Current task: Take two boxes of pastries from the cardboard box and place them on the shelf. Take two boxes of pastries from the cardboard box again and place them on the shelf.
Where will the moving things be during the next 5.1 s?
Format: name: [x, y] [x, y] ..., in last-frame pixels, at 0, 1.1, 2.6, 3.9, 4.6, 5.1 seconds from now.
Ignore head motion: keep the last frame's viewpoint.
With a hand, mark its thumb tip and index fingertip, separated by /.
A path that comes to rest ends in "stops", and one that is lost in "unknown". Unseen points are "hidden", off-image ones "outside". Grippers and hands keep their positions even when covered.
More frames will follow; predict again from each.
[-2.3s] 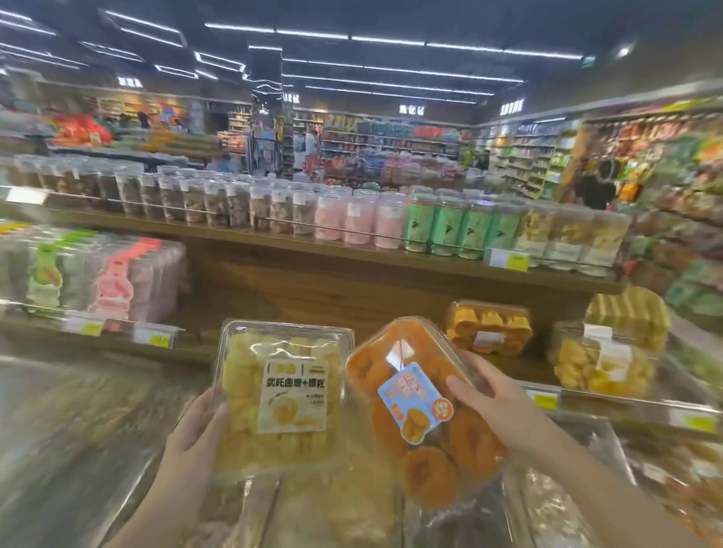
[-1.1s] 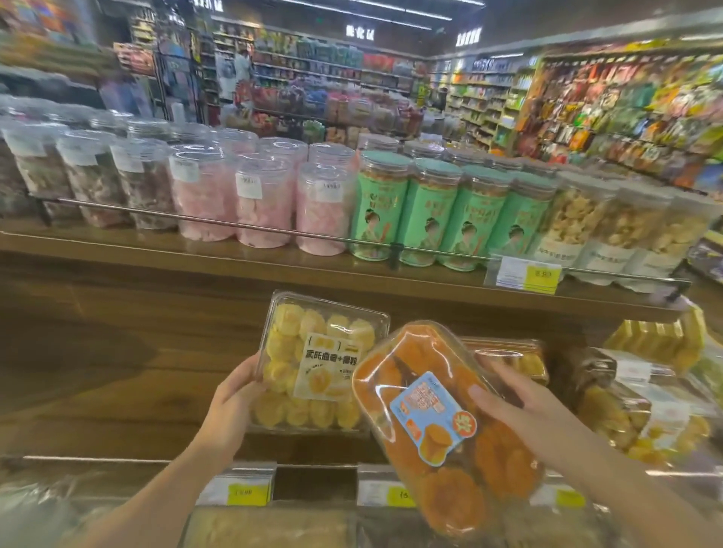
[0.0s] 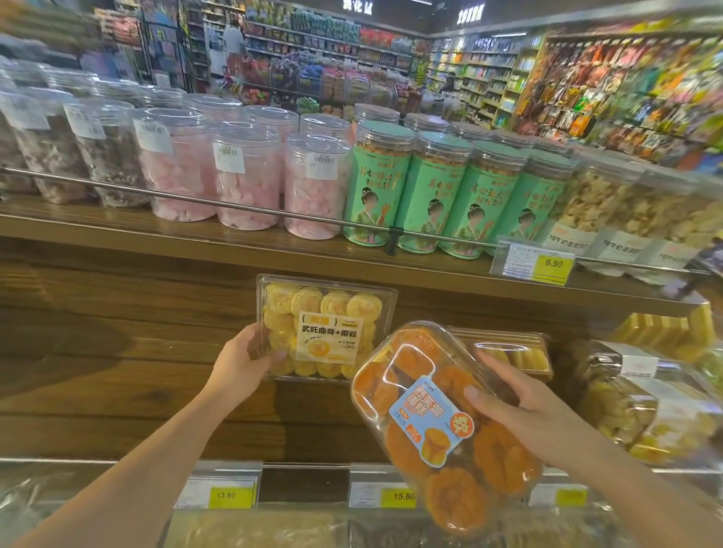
box of orange cakes with blue label: [444, 424] [531, 412] [570, 458] outside hidden hidden
left hand: [284, 354]/[273, 327] [272, 458]/[263, 401] [334, 456]/[306, 371] unknown
right hand: [471, 392]/[469, 341] [516, 408]/[503, 350] [540, 415]/[543, 346] unknown

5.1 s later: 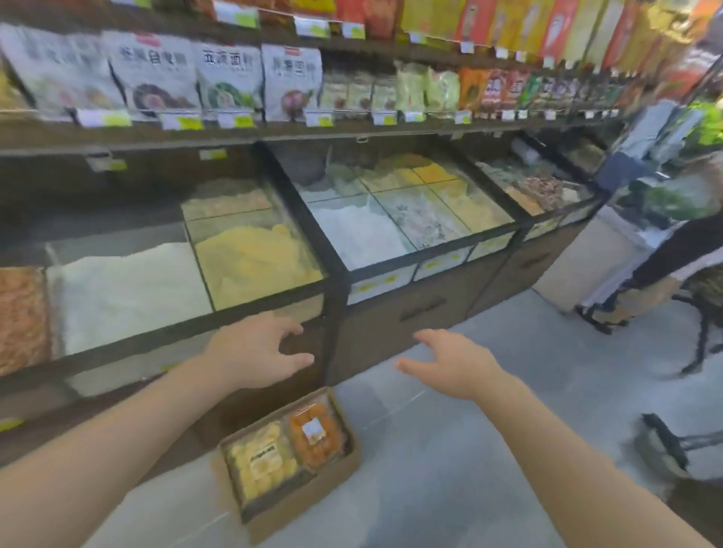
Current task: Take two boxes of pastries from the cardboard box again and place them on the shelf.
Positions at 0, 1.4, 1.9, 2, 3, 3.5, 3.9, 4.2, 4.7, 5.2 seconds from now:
clear box of yellow pastries: [261, 461] [261, 461] [270, 447] [270, 449] [276, 422] [301, 340] [322, 307] [398, 296] outside outside
box of orange cakes with blue label: [315, 432] [315, 432] [314, 429] [312, 429] [323, 399] [373, 323] [426, 307] [530, 322] outside hidden
left hand: [317, 351]/[306, 326] [258, 478]/[233, 480] [262, 464]/[249, 473] [255, 469]/[237, 471] [249, 441]/[254, 427] [258, 355]/[262, 341] [275, 307]/[283, 290] [347, 281]/[357, 262] [645, 392]/[663, 360] outside
right hand: [394, 358]/[415, 331] [311, 429]/[326, 422] [314, 430]/[328, 423] [312, 430]/[326, 424] [334, 399]/[336, 388] [381, 324]/[392, 307] [436, 312]/[451, 293] [541, 316]/[569, 296] outside unknown

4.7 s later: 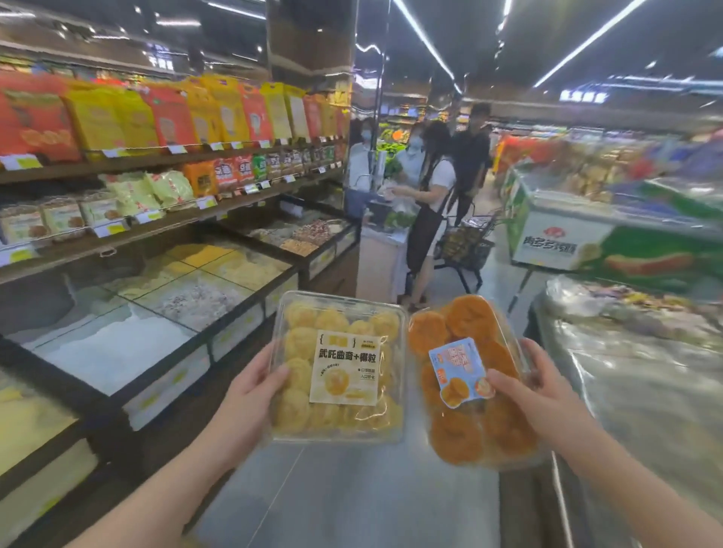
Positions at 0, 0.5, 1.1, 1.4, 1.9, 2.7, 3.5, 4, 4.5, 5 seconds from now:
clear box of yellow pastries: [339, 367] [630, 424] outside outside hidden hidden hidden hidden hidden hidden
box of orange cakes with blue label: [471, 381] outside hidden hidden hidden hidden hidden hidden hidden hidden
left hand: [286, 368]/[291, 339] [580, 401]/[595, 380] outside outside unknown
right hand: [481, 374]/[506, 336] outside unknown

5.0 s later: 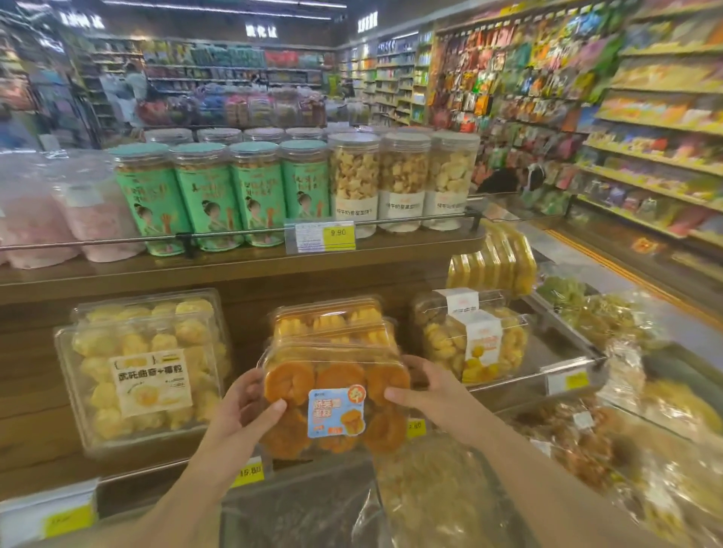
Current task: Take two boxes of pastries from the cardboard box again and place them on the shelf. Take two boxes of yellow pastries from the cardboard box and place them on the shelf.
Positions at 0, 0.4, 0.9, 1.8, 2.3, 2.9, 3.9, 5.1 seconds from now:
box of orange cakes with blue label: [336, 401] [334, 365] [335, 378] [342, 385] [331, 381] [331, 381] hidden hidden
left hand: [285, 399]/[269, 370] [289, 373]/[274, 346] [292, 406]/[278, 369] [244, 438]/[236, 370] [59, 533]/[50, 452] unknown
right hand: [384, 396]/[395, 362] [383, 353]/[389, 323] [379, 376]/[393, 327] [392, 395]/[390, 340] [293, 440]/[318, 364] unknown

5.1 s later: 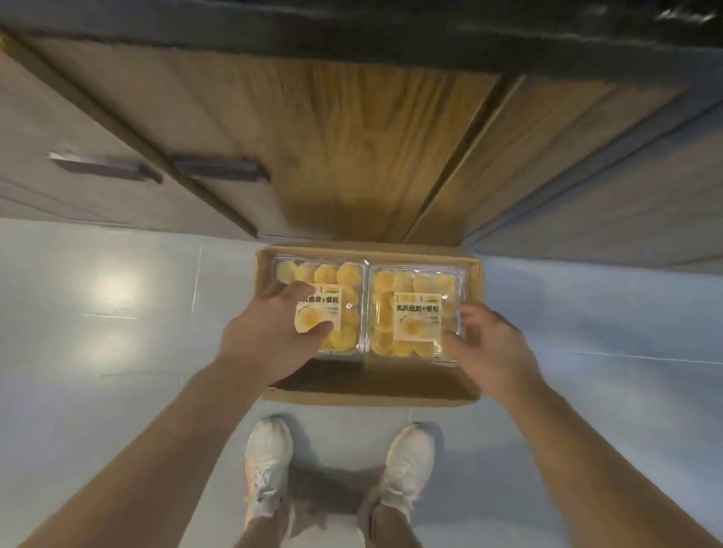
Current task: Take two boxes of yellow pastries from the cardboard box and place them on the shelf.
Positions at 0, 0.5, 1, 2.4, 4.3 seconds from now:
clear box of yellow pastries: [317, 305] [317, 305] [319, 307] [299, 306] hidden
clear box of yellow pastries: [416, 314] [416, 314] [417, 317] [435, 320] hidden
left hand: [331, 322]/[313, 290] [314, 316]/[272, 292] [309, 308]/[265, 291] [260, 305]/[271, 309] unknown
right hand: [439, 333]/[452, 309] [430, 319]/[458, 303] [434, 322]/[467, 309] [468, 318]/[475, 311] unknown

